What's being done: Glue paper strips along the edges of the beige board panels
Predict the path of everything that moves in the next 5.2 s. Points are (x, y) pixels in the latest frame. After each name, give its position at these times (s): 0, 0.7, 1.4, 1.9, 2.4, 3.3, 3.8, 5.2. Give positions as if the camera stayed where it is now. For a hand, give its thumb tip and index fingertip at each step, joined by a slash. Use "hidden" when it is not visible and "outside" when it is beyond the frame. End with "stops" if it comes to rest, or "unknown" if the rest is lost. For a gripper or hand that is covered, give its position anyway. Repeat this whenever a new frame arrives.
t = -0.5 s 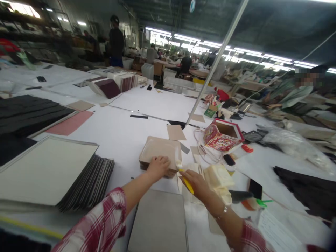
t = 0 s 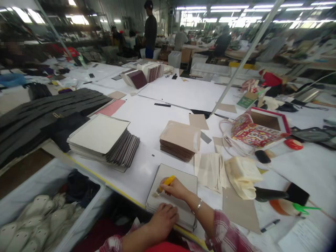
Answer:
yellow glue brush: (165, 184) (197, 223) (235, 204) (224, 190) (225, 181) (203, 212) (201, 209) (206, 199)
beige board sheet: (181, 136) (181, 136) (181, 132) (180, 135) (182, 113) (175, 190) stops
left hand: (175, 227)/(179, 218) (174, 219)/(181, 206) (184, 138)/(183, 138) (179, 149)/(184, 141) (173, 117)/(174, 113) (156, 183)/(155, 188) (156, 180)/(153, 186) (158, 180)/(155, 176)
right hand: (163, 181)/(163, 182) (197, 216)/(192, 210) (229, 192)/(227, 187) (219, 180)/(216, 178) (218, 173)/(218, 173) (196, 206)/(199, 206) (194, 202)/(197, 203) (197, 198)/(202, 197)

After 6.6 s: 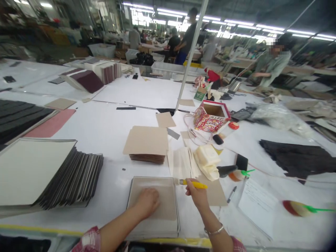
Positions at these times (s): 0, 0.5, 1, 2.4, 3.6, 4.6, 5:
yellow glue brush: (192, 184) (207, 193) (179, 157) (174, 188) (169, 179) (177, 194) (174, 191)
translucent paper strip: hidden (171, 151) (172, 156) (153, 188) (151, 179) (155, 181) (155, 181)
left hand: (160, 198)/(161, 193) (175, 166)/(173, 165) (172, 169)/(169, 168) (140, 189)/(139, 187) (137, 180)/(135, 184) (135, 188)/(136, 178) (148, 185)/(151, 180)
right hand: (188, 178)/(187, 180) (203, 186)/(199, 180) (177, 159)/(177, 155) (166, 187)/(171, 183) (167, 178)/(169, 174) (173, 193)/(174, 184) (170, 189)/(172, 183)

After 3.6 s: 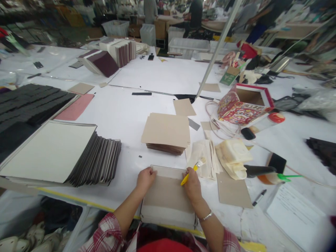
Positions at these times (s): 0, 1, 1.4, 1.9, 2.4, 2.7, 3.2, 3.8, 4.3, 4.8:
yellow glue brush: (189, 175) (198, 193) (194, 189) (193, 192) stops
translucent paper strip: (169, 172) (173, 175) (173, 175) (185, 176) (186, 176) stops
left hand: (155, 172)/(152, 175) (153, 180)/(154, 170) (166, 178)/(169, 174) (185, 173)/(185, 172) (185, 173)/(185, 173) (184, 171)/(185, 172) (186, 174)/(185, 174) stops
right hand: (187, 174)/(188, 169) (194, 191)/(196, 182) (191, 187)/(193, 179) (188, 189)/(191, 183) stops

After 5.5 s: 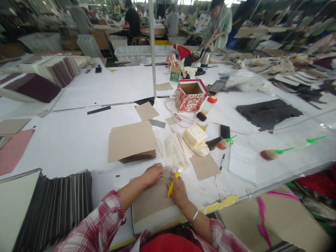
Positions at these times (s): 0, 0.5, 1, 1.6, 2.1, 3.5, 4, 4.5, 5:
yellow glue brush: (173, 183) (175, 184) (193, 186) (216, 181) (220, 186) hidden (162, 172) (171, 189) (171, 173)
translucent paper strip: (166, 172) hidden hidden hidden hidden hidden (196, 171) stops
translucent paper strip: hidden hidden hidden (165, 145) (162, 143) (158, 213) (154, 209) (154, 204) (149, 178)
left hand: (162, 177)/(162, 177) (107, 210)/(106, 209) (163, 186)/(160, 180) (173, 156)/(172, 159) (169, 148)/(167, 150) (153, 213)/(154, 216) (148, 215)/(151, 215) (158, 199)/(158, 199) (132, 187)/(135, 187)
right hand: (169, 184)/(169, 179) (168, 186)/(170, 178) (191, 186)/(190, 184) (213, 180)/(212, 178) (215, 186)/(213, 184) unknown

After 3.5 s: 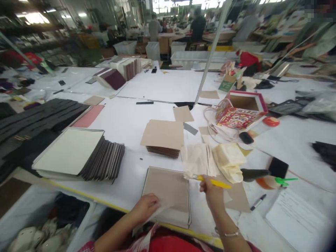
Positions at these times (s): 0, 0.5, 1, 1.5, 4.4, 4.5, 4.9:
yellow glue brush: hidden (181, 173) (184, 192) (188, 179) (180, 206) (188, 208) (192, 201)
translucent paper strip: (165, 205) (162, 200) (165, 196) (167, 172) (161, 178) hidden hidden
pale grey dark-edged panel: (71, 150) (71, 150) (71, 150) (71, 150) hidden (145, 190) (165, 195)
left hand: (161, 203)/(161, 206) (155, 202)/(158, 204) (169, 193)/(169, 195) (151, 172)/(152, 174) unknown

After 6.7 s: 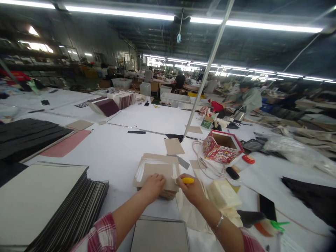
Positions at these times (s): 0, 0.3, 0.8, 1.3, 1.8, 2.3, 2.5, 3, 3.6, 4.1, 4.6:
yellow glue brush: (185, 181) (218, 207) (206, 234) outside outside outside outside outside (190, 249) (189, 251) (152, 230)
beige board sheet: (157, 172) (157, 171) (156, 205) outside outside outside outside outside outside outside outside
left hand: (163, 190)/(165, 183) (159, 186)/(161, 186) (148, 235)/(146, 217) unknown
right hand: (180, 178)/(179, 182) (208, 200)/(204, 194) (194, 224)/(199, 223) outside outside outside outside outside/(185, 250) (184, 250)/(189, 244) (185, 251)/(187, 245) (148, 226)/(146, 227)

